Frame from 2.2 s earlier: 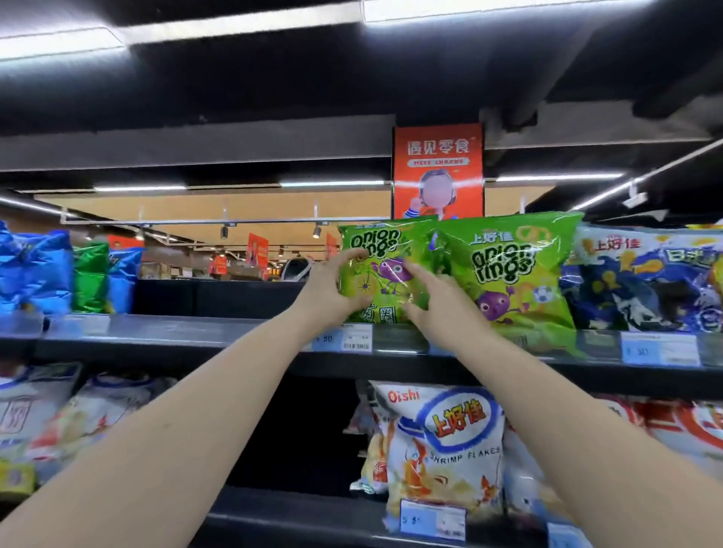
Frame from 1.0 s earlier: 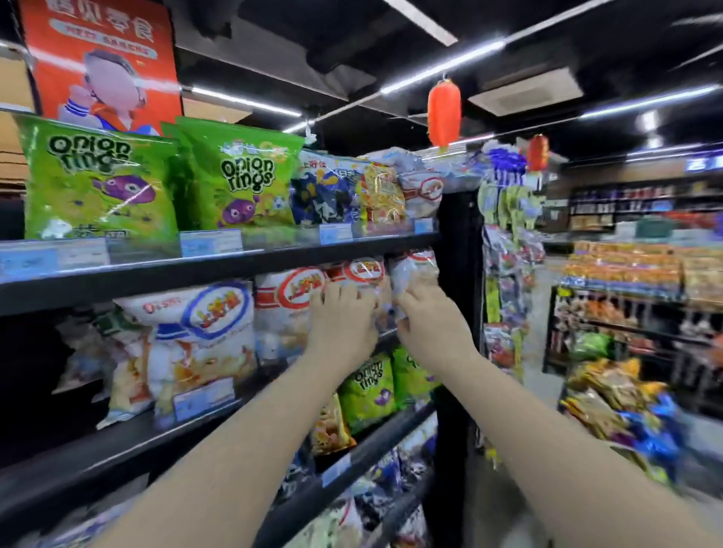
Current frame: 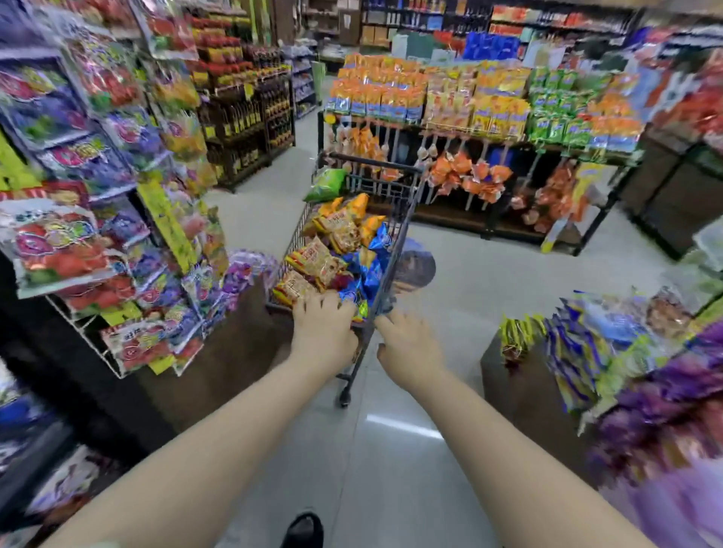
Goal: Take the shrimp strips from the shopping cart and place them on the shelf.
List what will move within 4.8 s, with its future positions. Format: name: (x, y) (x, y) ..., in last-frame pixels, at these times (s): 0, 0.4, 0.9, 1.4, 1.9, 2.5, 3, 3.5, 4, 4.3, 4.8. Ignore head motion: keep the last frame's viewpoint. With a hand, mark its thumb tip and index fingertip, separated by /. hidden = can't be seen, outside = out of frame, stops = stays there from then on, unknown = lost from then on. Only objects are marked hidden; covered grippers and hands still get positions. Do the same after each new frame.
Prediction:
green onion rings bag: (327, 184) (327, 184) (327, 184) (327, 184) (327, 184) (331, 185) (331, 186) (344, 211) (372, 285) (409, 371) outside
left hand: (341, 350)/(343, 327) (376, 273)/(378, 265) (404, 235)/(403, 232) (377, 208)/(373, 205) (340, 197)/(333, 197) (341, 192)/(323, 187) (332, 180)/(319, 181) (361, 207)/(344, 221) (403, 282)/(382, 307) (441, 358)/(428, 399) outside
right hand: (391, 368)/(382, 339) (398, 281)/(397, 268) (421, 242)/(419, 233) (397, 200)/(391, 196) (359, 193)/(352, 187) (332, 179)/(332, 189) (336, 182)/(334, 187) (349, 205)/(336, 214) (365, 269)/(361, 273) (408, 341)/(377, 365) outside

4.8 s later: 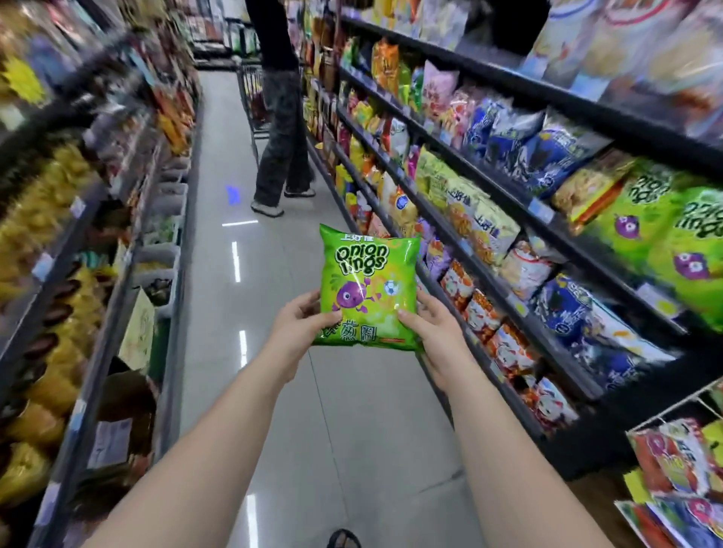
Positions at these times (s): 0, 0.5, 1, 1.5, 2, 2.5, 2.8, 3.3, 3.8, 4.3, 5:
green onion rings bag: (369, 288) (408, 63) outside outside outside outside outside outside outside outside hidden
left hand: (345, 321)/(337, 295) (384, 83)/(381, 69) outside outside outside outside outside outside outside outside (512, 164)/(529, 155)
right hand: (392, 316)/(405, 295) (426, 90)/(440, 74) outside outside outside outside outside outside outside outside (485, 185)/(519, 163)

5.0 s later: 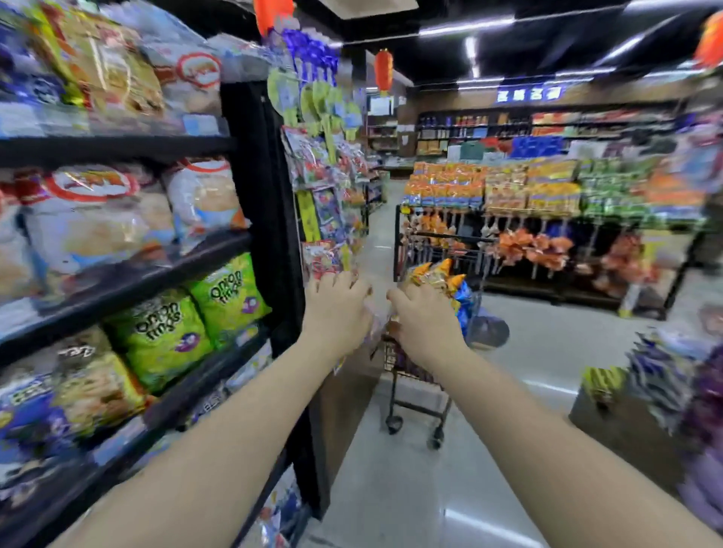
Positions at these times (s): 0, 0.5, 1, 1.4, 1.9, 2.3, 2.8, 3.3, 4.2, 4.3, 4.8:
yellow and red striped shrimp strips bag: hidden (435, 284) (435, 284) (435, 284) (435, 284) (434, 283) (436, 289) (430, 287) (440, 378) (446, 404) (336, 537)
left hand: (361, 314)/(359, 299) (466, 354)/(464, 343) (451, 313)/(450, 310) (444, 306)/(442, 303) (437, 289)/(433, 290) (433, 287)/(423, 288) (438, 287)/(424, 290) (440, 287)/(432, 286) (478, 365)/(463, 393) (486, 390)/(476, 423) (429, 519)/outside
right hand: (396, 325)/(391, 294) (491, 364)/(491, 349) (473, 322)/(473, 311) (464, 310)/(464, 302) (453, 288)/(451, 283) (445, 283)/(446, 279) (444, 285)/(446, 284) (442, 275)/(438, 281) (461, 352)/(446, 359) (467, 371)/(446, 378) (384, 452)/(335, 460)

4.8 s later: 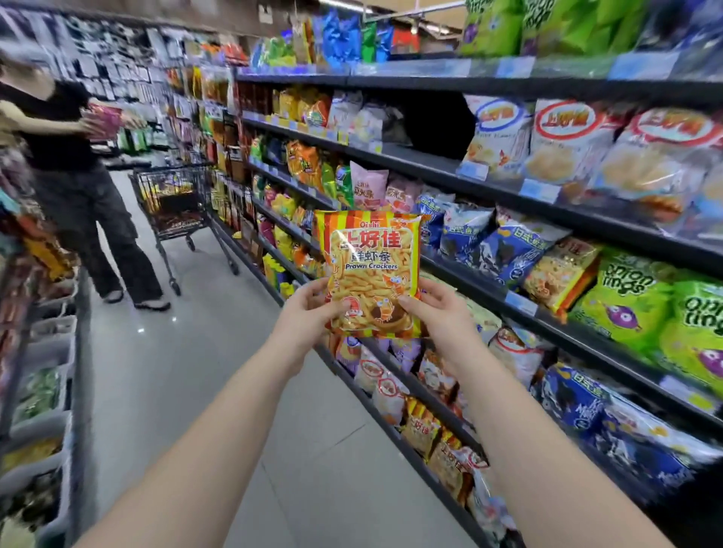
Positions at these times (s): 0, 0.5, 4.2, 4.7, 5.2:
yellow and red striped shrimp strips bag: (372, 273) (378, 90) (476, 46) stops
left hand: (352, 298)/(334, 278) (360, 100)/(347, 88) (459, 32)/(468, 23) (436, 14)/(442, 3) outside
right hand: (397, 297)/(408, 283) (396, 106)/(405, 100) (475, 24)/(480, 12) (446, 16)/(447, 4) (463, 4)/outside

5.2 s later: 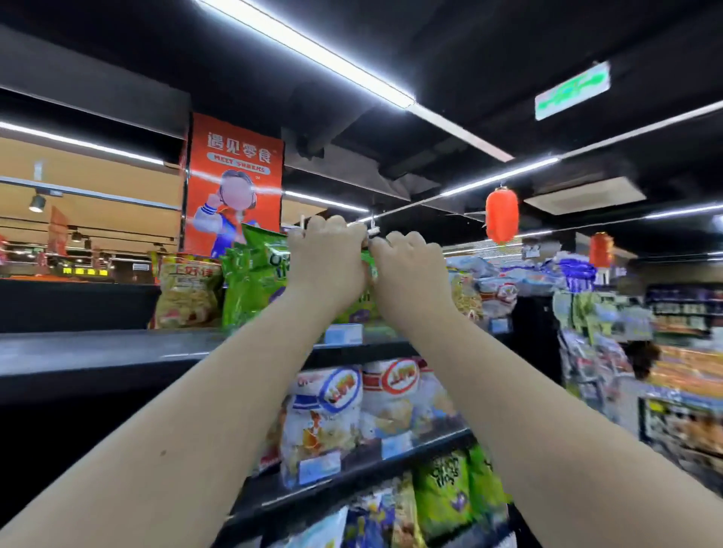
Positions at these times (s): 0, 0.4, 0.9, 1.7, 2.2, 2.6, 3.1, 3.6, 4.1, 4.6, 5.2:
left hand: (356, 258)/(360, 241) (624, 358)/(618, 335) outside outside outside outside outside outside outside outside outside
right hand: (388, 289)/(383, 268) (679, 367)/(667, 348) outside outside outside outside outside outside outside outside outside

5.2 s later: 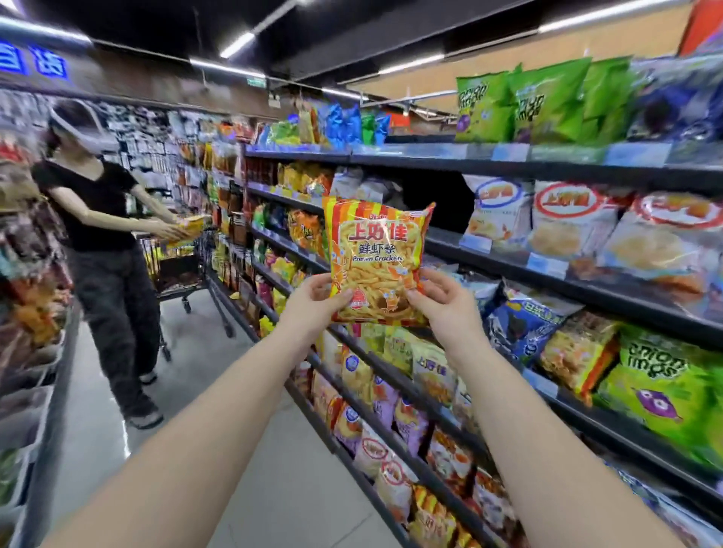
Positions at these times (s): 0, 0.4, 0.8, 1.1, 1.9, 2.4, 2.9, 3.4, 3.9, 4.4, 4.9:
yellow and red striped shrimp strips bag: (376, 262) (343, 169) (337, 140) (361, 120) (440, 122) (459, 132) (459, 132) (424, 126) (424, 126) hidden hidden
left hand: (352, 285)/(333, 272) (324, 184)/(314, 181) (321, 156)/(320, 153) (347, 136)/(346, 131) (428, 113)/(427, 121) (444, 107)/(455, 129) (446, 114)/(454, 128) (418, 124)/(423, 116) (392, 230)/(402, 224) (378, 368)/(391, 371) outside
right hand: (406, 292)/(417, 272) (364, 186)/(371, 173) (352, 153)/(357, 143) (374, 134)/(379, 120) (455, 92)/(470, 109) (470, 96)/(484, 123) (460, 130)/(472, 130) (426, 129)/(430, 117) (400, 245)/(406, 231) (366, 401)/(380, 394) outside

